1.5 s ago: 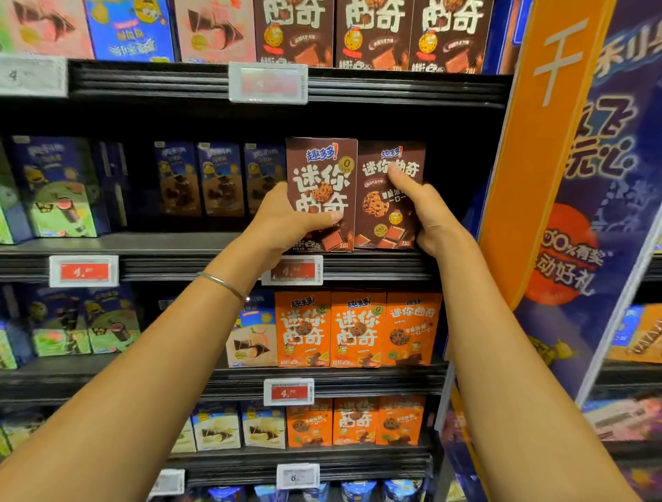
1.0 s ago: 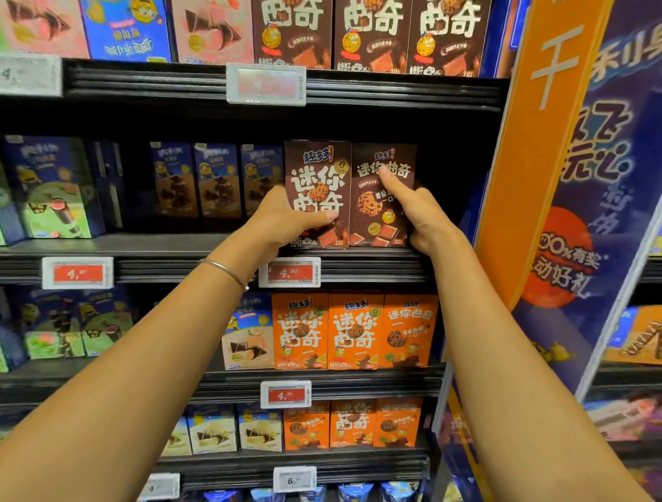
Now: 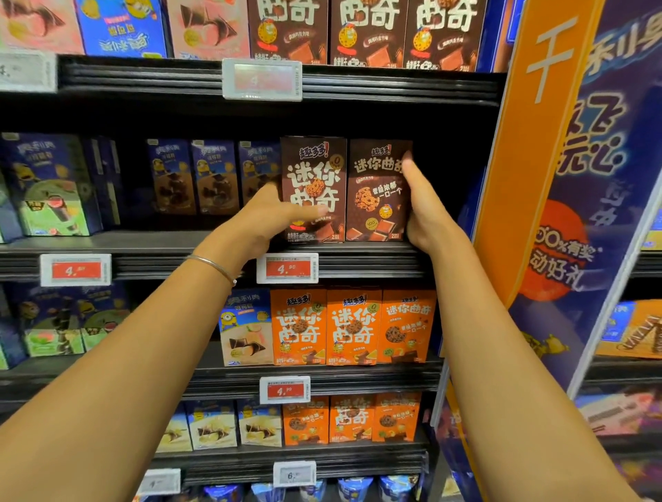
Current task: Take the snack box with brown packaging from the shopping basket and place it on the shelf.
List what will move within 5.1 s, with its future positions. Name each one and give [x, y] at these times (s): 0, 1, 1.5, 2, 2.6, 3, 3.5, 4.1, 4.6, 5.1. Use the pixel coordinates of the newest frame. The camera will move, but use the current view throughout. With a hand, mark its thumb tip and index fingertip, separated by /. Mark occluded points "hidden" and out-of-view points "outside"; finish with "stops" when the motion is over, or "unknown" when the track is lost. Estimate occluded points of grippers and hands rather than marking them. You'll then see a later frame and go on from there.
left hand: [325, 211]/[310, 192] [266, 185]/[251, 177] [156, 471]/[186, 464] outside outside outside outside outside outside outside
right hand: [400, 159]/[379, 175] [441, 191]/[431, 179] [311, 397]/[285, 401] outside outside outside outside outside outside outside

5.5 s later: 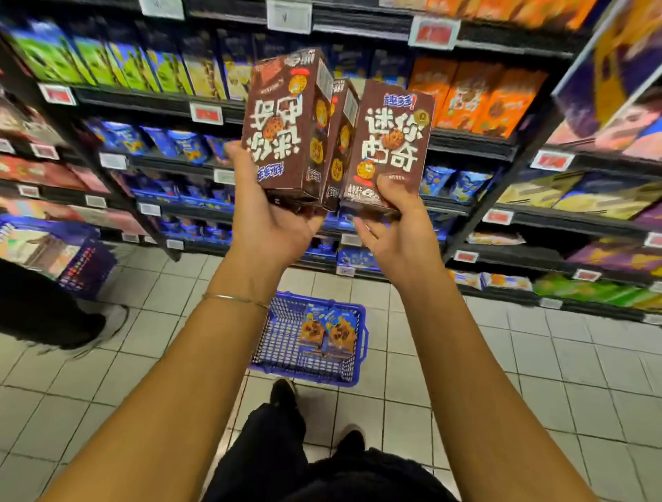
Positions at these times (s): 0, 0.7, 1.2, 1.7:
brown mini cookie box with large white lettering: [390, 147] outside outside outside
brown mini cookie box with large white lettering: [283, 125] outside outside outside
brown mini cookie box with large white lettering: [339, 145] [319, 15] outside outside
left hand: [233, 144]/[294, 151] outside outside outside
right hand: [375, 182]/[386, 183] outside outside outside

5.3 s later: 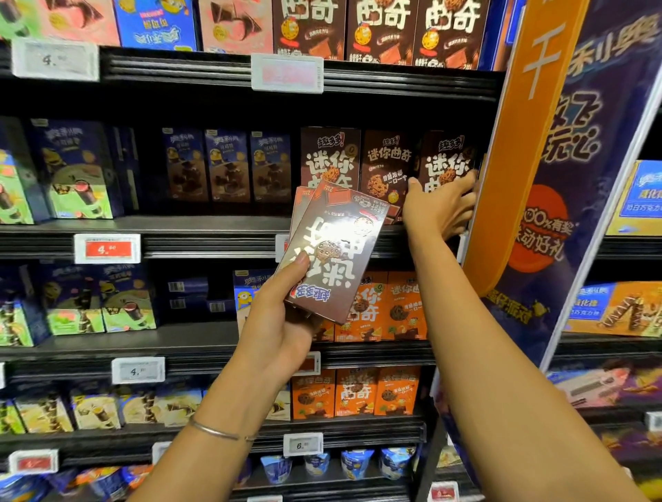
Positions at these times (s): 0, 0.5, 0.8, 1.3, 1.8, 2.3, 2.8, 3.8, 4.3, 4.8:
brown mini cookie box with large white lettering: [446, 173] [434, 174] [432, 175] [430, 175] [428, 174] [427, 174] [426, 171] [440, 165] [440, 165] hidden
brown mini cookie box with large white lettering: hidden hidden hidden [344, 247] [343, 250] [344, 247] [340, 245] [375, 247] [407, 224] [444, 177]
brown mini cookie box with large white lettering: hidden hidden hidden [311, 208] [309, 208] [311, 205] [306, 201] [336, 230] [323, 244] [309, 237]
right hand: [416, 176]/[475, 171] [406, 181]/[461, 175] [412, 188]/[458, 181] [407, 200]/[466, 179] [416, 199]/[447, 180] [397, 193]/[453, 174] [403, 195]/[434, 186] [361, 245]/[377, 228] [402, 218]/[408, 213] [428, 177]/[494, 150]

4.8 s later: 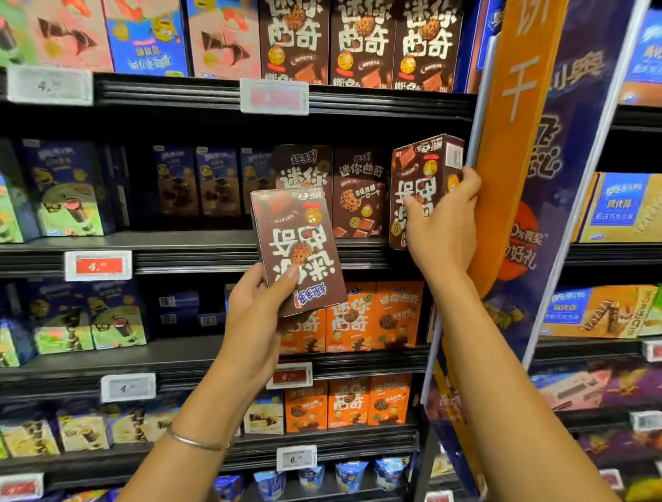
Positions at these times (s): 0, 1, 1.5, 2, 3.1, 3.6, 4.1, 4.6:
brown mini cookie box with large white lettering: [424, 191] [414, 191] [404, 189] [404, 189] hidden hidden hidden hidden
brown mini cookie box with large white lettering: [298, 250] [307, 260] [304, 252] [316, 252] [421, 182] [423, 189] [370, 205] [397, 193]
left hand: [295, 269]/[297, 263] [301, 278]/[301, 267] [296, 271]/[298, 259] [309, 272]/[309, 261] [319, 220]/[289, 192] [311, 207]/[272, 177] [364, 179]/[344, 156] [391, 251]/[358, 216]
right hand: [409, 192]/[469, 166] [413, 216]/[447, 187] [405, 199]/[424, 197] [409, 205]/[426, 197] [431, 177]/[468, 159] [418, 187]/[465, 161] [387, 189]/[399, 155] [364, 194]/[428, 190]

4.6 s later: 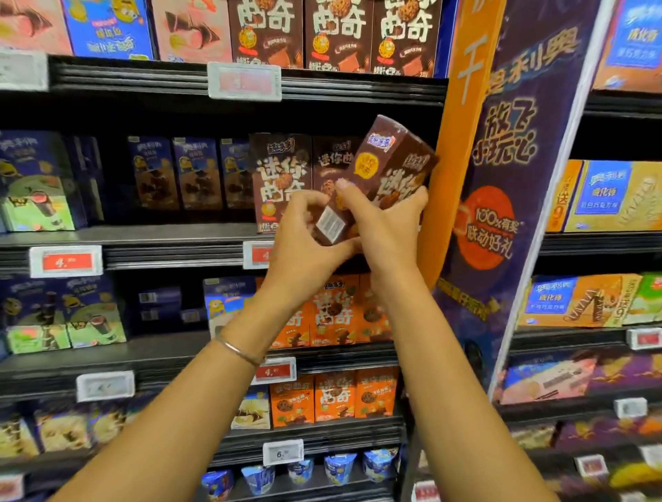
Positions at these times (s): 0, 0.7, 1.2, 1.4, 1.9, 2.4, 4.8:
brown mini cookie box with small lettering and cookie picture: [335, 160] [335, 160] [335, 160] [333, 178] [341, 180] [351, 181] [344, 181]
brown mini cookie box with large white lettering: [374, 182] [405, 171] [397, 181] [394, 181] [395, 181] [389, 179] [395, 180]
left hand: [367, 242]/[335, 206] [286, 206]/[250, 174] [301, 199]/[247, 169] [326, 196]/[234, 157] [330, 205]/[253, 160] [321, 205]/[241, 163] [281, 157]/[237, 156]
right hand: [338, 182]/[408, 179] [358, 163]/[436, 157] [381, 175]/[433, 169] [397, 179]/[433, 174] [401, 177]/[428, 169] [401, 182]/[421, 175] [406, 165]/[431, 167]

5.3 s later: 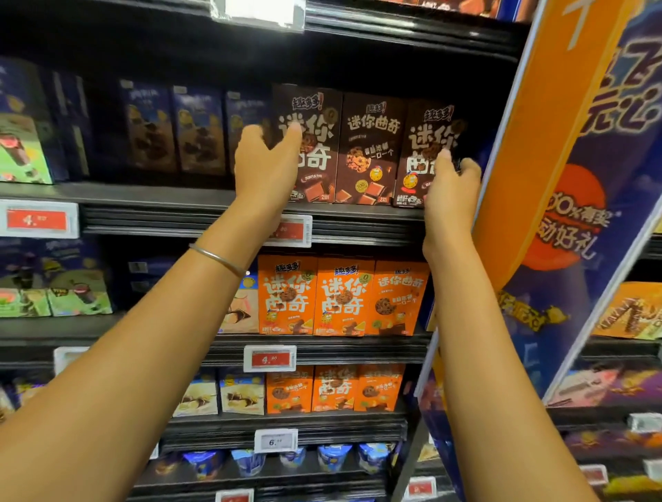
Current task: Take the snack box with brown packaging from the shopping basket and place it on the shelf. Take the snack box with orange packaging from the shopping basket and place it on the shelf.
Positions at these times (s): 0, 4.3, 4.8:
left hand: [292, 123]/[271, 127] outside outside

